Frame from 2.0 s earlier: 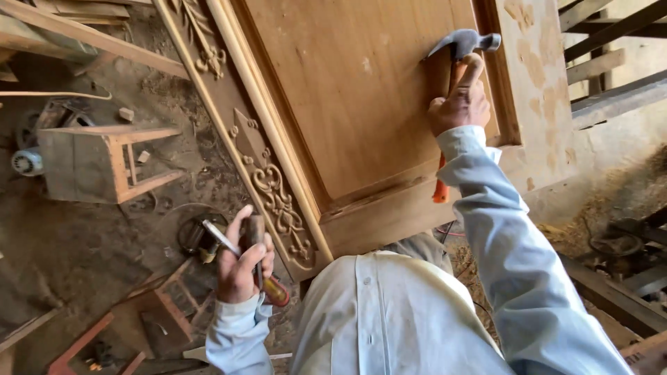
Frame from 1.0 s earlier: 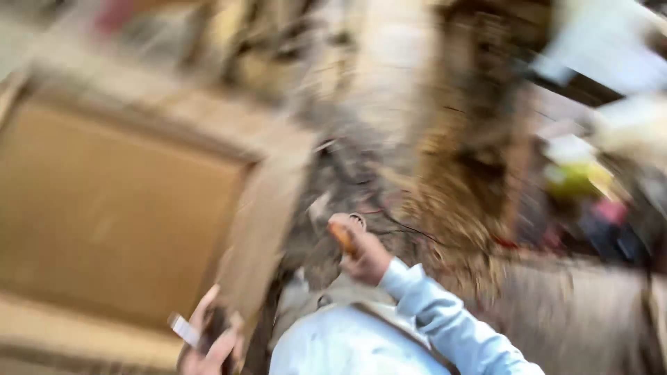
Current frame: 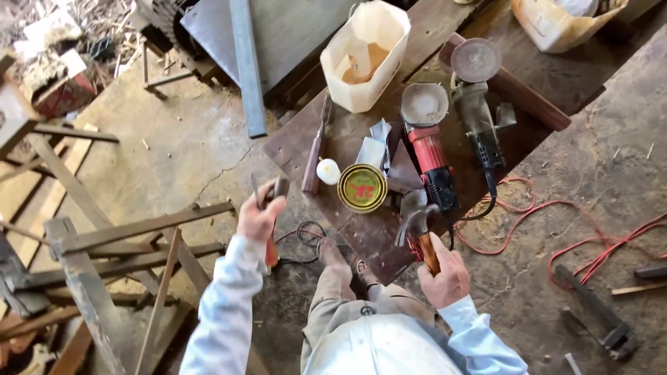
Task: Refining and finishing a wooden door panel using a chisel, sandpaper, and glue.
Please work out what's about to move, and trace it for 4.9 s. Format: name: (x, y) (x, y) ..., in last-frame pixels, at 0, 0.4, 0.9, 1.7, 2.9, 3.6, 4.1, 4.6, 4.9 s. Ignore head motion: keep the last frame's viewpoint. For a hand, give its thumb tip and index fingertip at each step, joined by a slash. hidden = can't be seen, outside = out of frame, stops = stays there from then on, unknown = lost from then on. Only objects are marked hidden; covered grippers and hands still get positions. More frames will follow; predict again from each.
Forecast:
claw hammer with orange handle: (423, 240) (411, 206) (396, 180) hidden (418, 211) (474, 151) (462, 134) stops
chisel with red handle: (267, 231) (320, 137) (329, 112) (344, 135) stops
cylindrical metal punch: (279, 190) (325, 135) (335, 127) stops
left hand: (281, 201)/(280, 182) (329, 148)/(327, 131) (338, 82)/(352, 97) (316, 120)/(318, 110) (239, 132)/(240, 124) (272, 217)/(273, 210) (259, 215)/(259, 208) (333, 133)/(340, 132) (360, 152)/(364, 137)
right hand: (428, 266)/(432, 234) (408, 228)/(417, 198) (411, 171)/(408, 141) (407, 143)/(404, 130) (416, 228)/(424, 214) (469, 181)/(464, 183) (444, 155)/(436, 164) (382, 161)/(394, 154) (402, 153)/(400, 151)

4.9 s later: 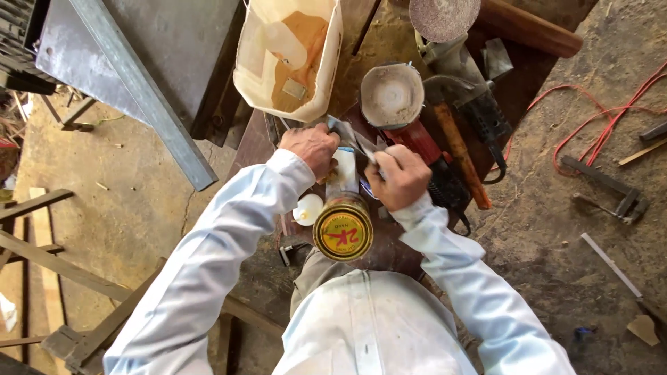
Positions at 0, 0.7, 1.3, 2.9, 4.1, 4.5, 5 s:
crumpled blue-grey sandpaper: (340, 131) (176, 192) (257, 293) outside stops
folded rectangular grey sandpaper: (343, 171) (338, 162) (447, 224) outside outside stops
left hand: (331, 165)/(329, 145) (206, 184)/(210, 165) (265, 302)/(261, 289) outside outside outside outside
right hand: (381, 160)/(378, 161) (352, 158)/(344, 142) (486, 220)/(491, 212) outside outside outside outside

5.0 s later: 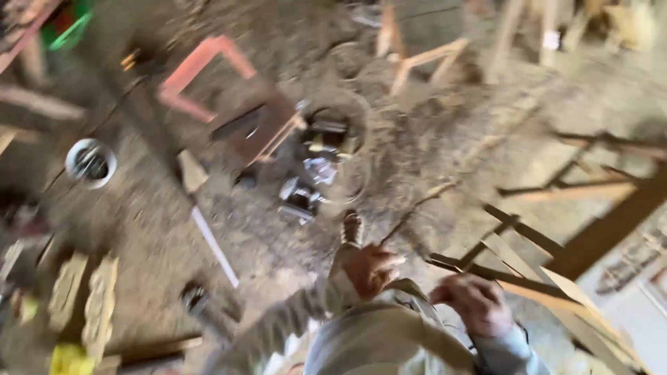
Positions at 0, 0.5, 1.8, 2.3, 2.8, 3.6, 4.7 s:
left hand: (399, 270)/(405, 258) (487, 351)/(490, 327) unknown
right hand: (454, 286)/(438, 293) (478, 338)/(463, 325) outside outside outside outside outside

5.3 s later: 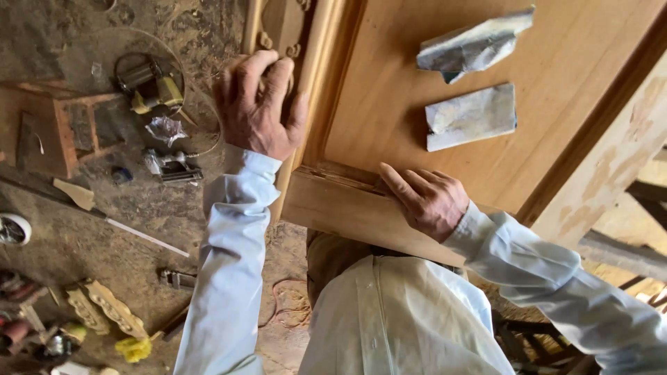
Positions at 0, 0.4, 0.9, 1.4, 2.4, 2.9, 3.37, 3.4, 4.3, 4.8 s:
reddish-brown sandpaper: (384, 186) (387, 188) (392, 189) (363, 177) (385, 185) (362, 181) (397, 188) (394, 186) (330, 172) (339, 173)
right hand: (388, 184)/(384, 167) (373, 178)/(360, 161) (399, 189)/(394, 177) (378, 172)/(359, 158) (385, 184)/(385, 168) (366, 179)/(362, 162) (400, 187)/(394, 169) (397, 187)/(396, 168) (333, 160)/(324, 144) (345, 171)/(340, 151)

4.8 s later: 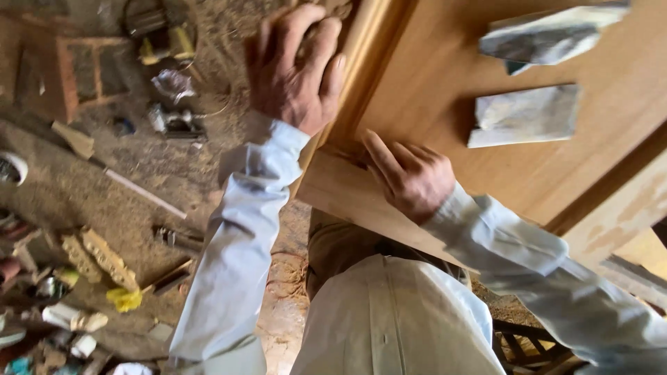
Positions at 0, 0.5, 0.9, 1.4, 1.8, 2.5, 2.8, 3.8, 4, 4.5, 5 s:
reddish-brown sandpaper: (368, 160) (363, 161) (555, 257) (380, 174) (382, 178) (409, 189) (435, 193) (467, 205) (442, 199) (473, 211) (492, 216)
left hand: (341, 52)/(337, 25) (335, 45)/(344, 25) (345, 92)/(359, 62) (387, 190)/(395, 174) (376, 183)/(383, 174) (409, 191)/(412, 190) (437, 199)/(436, 198) (462, 202)/(456, 199) (441, 196)/(450, 201) (472, 210)/(472, 212) (495, 220)/(481, 211)
right hand: (369, 156)/(367, 134) (372, 157)/(364, 138) (540, 251)/(598, 238) (385, 282)/(414, 253) (516, 253)/(552, 259) (516, 256)/(553, 262) (526, 256)/(554, 264) (525, 255)/(550, 261) (516, 251)/(551, 261) (527, 255)/(553, 261) (520, 250)/(552, 259)

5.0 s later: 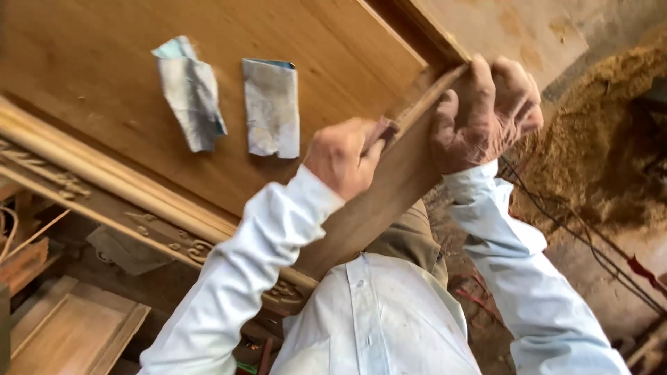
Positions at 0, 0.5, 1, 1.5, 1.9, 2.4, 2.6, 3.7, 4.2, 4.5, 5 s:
reddish-brown sandpaper: (380, 133) (385, 128) (344, 175) (401, 111) (350, 174) (336, 195) (340, 184) (343, 187) (348, 174) (330, 196) (354, 169)
left hand: (382, 135)/(373, 142) (386, 135)/(382, 131) (350, 177)/(349, 174) (401, 114)/(397, 118) (352, 172)/(358, 168) (328, 193)/(338, 191) (339, 189)/(343, 182) (341, 187)/(347, 186) (351, 176)/(357, 170) (335, 196)/(336, 195) (355, 174)/(362, 164)
right hand: (449, 95)/(476, 57) (444, 97)/(473, 62) (442, 99)/(471, 63) (446, 100)/(475, 65) (450, 99)/(474, 66) (445, 102)/(471, 65) stops

